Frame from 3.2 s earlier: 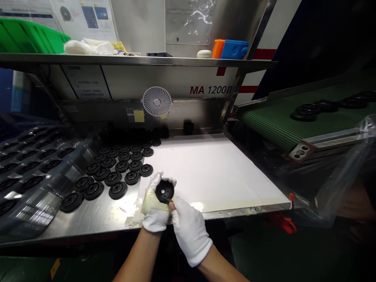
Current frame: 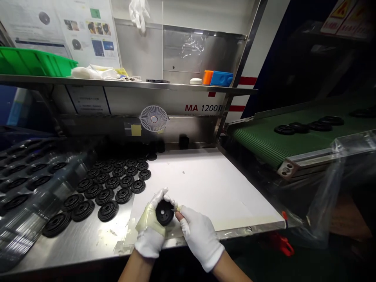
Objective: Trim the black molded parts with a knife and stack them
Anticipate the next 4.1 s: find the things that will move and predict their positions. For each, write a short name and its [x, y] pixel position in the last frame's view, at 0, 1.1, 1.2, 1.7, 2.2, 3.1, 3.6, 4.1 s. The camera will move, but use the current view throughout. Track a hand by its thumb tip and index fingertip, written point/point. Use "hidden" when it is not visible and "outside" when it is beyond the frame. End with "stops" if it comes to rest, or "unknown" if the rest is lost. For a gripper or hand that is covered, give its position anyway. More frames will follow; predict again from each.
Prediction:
left hand: [165, 194]/[165, 193] [161, 196]/[160, 188] [163, 198]/[164, 189] [163, 197]/[165, 187] [163, 196]/[164, 189] [170, 194]/[168, 189] [169, 195]/[167, 189] [170, 198]/[172, 187]
right hand: [179, 212]/[179, 220] [173, 220]/[171, 227] [176, 219]/[174, 224] [175, 219]/[173, 225] [176, 221]/[174, 227] [184, 221]/[181, 226] stops

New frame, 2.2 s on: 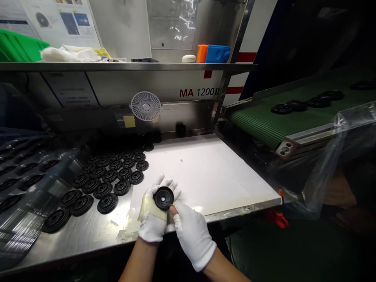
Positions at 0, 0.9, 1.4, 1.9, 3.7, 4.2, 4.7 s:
black molded disc: [163, 198] [170, 198] [170, 197] [171, 198] [195, 186] [202, 190] [178, 200]
utility knife: hidden hidden hidden hidden [216, 208] [217, 212] [220, 216]
left hand: [161, 185]/[162, 178] [167, 183]/[165, 178] [167, 183]/[164, 178] [168, 186]/[169, 176] [190, 176]/[186, 168] [196, 171]/[198, 171] [174, 185]/[176, 176]
right hand: [175, 207]/[174, 213] [183, 207]/[181, 211] [182, 208]/[181, 214] [182, 207]/[180, 213] [218, 209]/[215, 219] unknown

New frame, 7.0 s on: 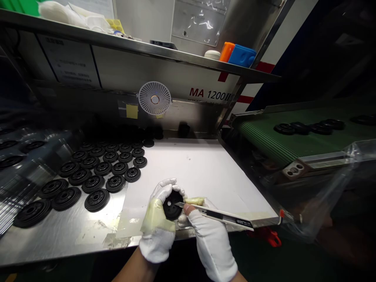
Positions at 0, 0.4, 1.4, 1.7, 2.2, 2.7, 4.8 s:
black molded disc: [173, 204] [173, 204] [176, 202] [179, 209] [180, 211] [182, 218] hidden
black molded disc: [284, 128] [284, 128] [284, 128] [284, 128] [284, 128] [284, 128] [273, 126]
utility knife: [216, 215] [216, 215] [221, 205] [221, 214] [223, 219] [229, 213] [289, 113]
left hand: [170, 188]/[175, 182] [168, 186]/[174, 182] [176, 192]/[177, 181] [180, 204]/[178, 201] [182, 206]/[179, 202] [184, 210]/[183, 207] unknown
right hand: [185, 202]/[185, 204] [187, 202]/[187, 206] [195, 196]/[192, 198] [198, 200]/[199, 206] [189, 206]/[191, 207] [203, 204]/[204, 212] [285, 116]/[286, 110]

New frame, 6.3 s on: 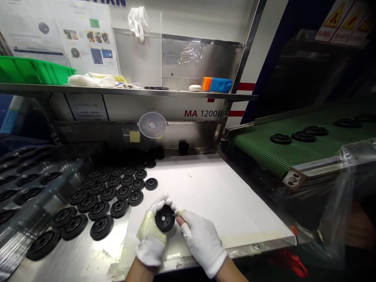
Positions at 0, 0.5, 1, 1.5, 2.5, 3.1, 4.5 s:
black molded disc: [164, 218] [164, 212] [164, 214] [163, 216] [166, 217] [167, 217] [183, 259]
utility knife: [177, 215] [170, 226] [170, 226] [175, 219] hidden hidden hidden
left hand: [165, 204]/[165, 197] [163, 199]/[163, 193] [163, 199]/[162, 192] [163, 201]/[165, 195] [164, 203]/[167, 193] [167, 202]/[169, 192] [174, 223]/[172, 211]
right hand: [180, 218]/[181, 224] [176, 225]/[174, 233] [175, 227]/[174, 235] [179, 222]/[178, 228] [177, 225]/[177, 232] [179, 226]/[177, 232] [190, 261]/[188, 271]

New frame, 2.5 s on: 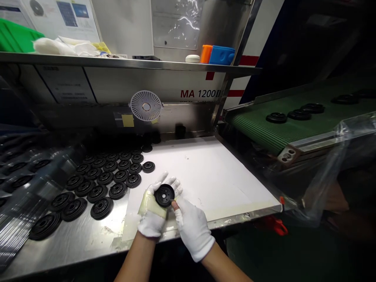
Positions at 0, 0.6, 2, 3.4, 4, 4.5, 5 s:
black molded disc: [164, 195] [165, 195] [176, 219] [175, 188] [174, 188] [181, 198] [188, 203]
utility knife: hidden hidden hidden [182, 199] [183, 197] [203, 201] [227, 206]
left hand: [162, 183]/[164, 173] [164, 182]/[166, 173] [172, 200]/[170, 189] [169, 175]/[168, 174] [168, 175]/[166, 171] [183, 189]/[181, 177] [193, 203]/[187, 187]
right hand: [175, 202]/[175, 208] [177, 203]/[176, 208] [189, 231]/[187, 238] [187, 199]/[184, 208] [187, 199]/[183, 206] [195, 208]/[189, 210] [229, 209]/[219, 196]

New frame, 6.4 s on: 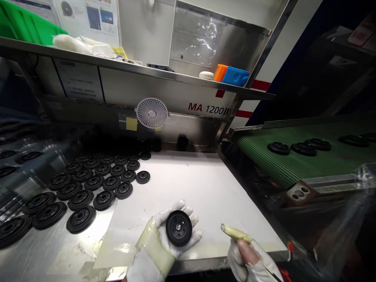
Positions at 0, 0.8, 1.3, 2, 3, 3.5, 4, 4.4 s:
black molded disc: [179, 228] [178, 232] [174, 228] [171, 239] [172, 245] [173, 245] [173, 236] [177, 241]
utility knife: [258, 262] [267, 262] [250, 250] [226, 246] [218, 253] [219, 252] [224, 244] [221, 246]
left hand: [173, 209]/[180, 203] [168, 225]/[177, 206] [169, 213]/[184, 215] [167, 215]/[181, 218] [168, 220]/[180, 256] [167, 221]/[187, 255] [172, 224]/[183, 222] [183, 241]/[185, 227]
right hand: [238, 235]/[225, 228] [223, 240]/[221, 233] [207, 238]/[210, 233] [192, 234]/[194, 230] [184, 236]/[186, 258] [187, 236]/[189, 258] [200, 234]/[203, 244] [197, 231]/[201, 240]

